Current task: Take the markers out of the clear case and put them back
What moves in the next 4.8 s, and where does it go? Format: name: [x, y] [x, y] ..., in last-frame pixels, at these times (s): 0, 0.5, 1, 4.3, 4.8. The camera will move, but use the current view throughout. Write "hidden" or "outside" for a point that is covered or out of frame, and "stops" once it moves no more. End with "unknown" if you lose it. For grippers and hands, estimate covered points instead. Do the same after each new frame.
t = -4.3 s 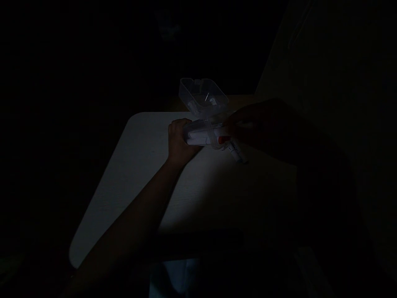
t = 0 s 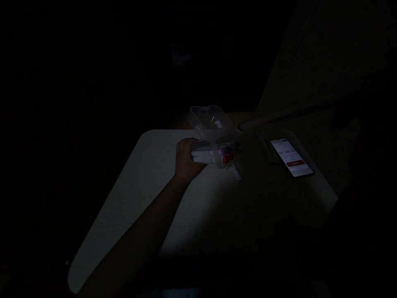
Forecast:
white marker with dark cap: hidden hidden [235, 137] [212, 145] [212, 145]

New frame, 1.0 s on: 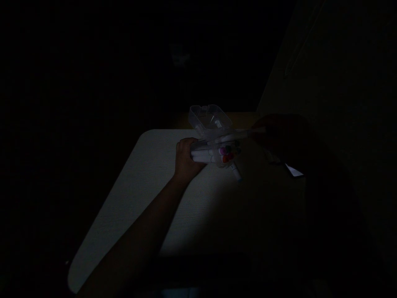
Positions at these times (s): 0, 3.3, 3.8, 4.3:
white marker with dark cap: [236, 136] [213, 144] [213, 144] hidden

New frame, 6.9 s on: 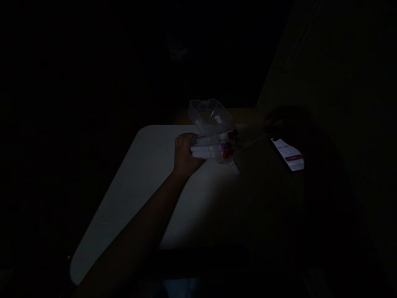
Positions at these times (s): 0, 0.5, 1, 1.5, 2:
white marker with black lettering: hidden hidden [242, 126] [218, 138] [214, 140]

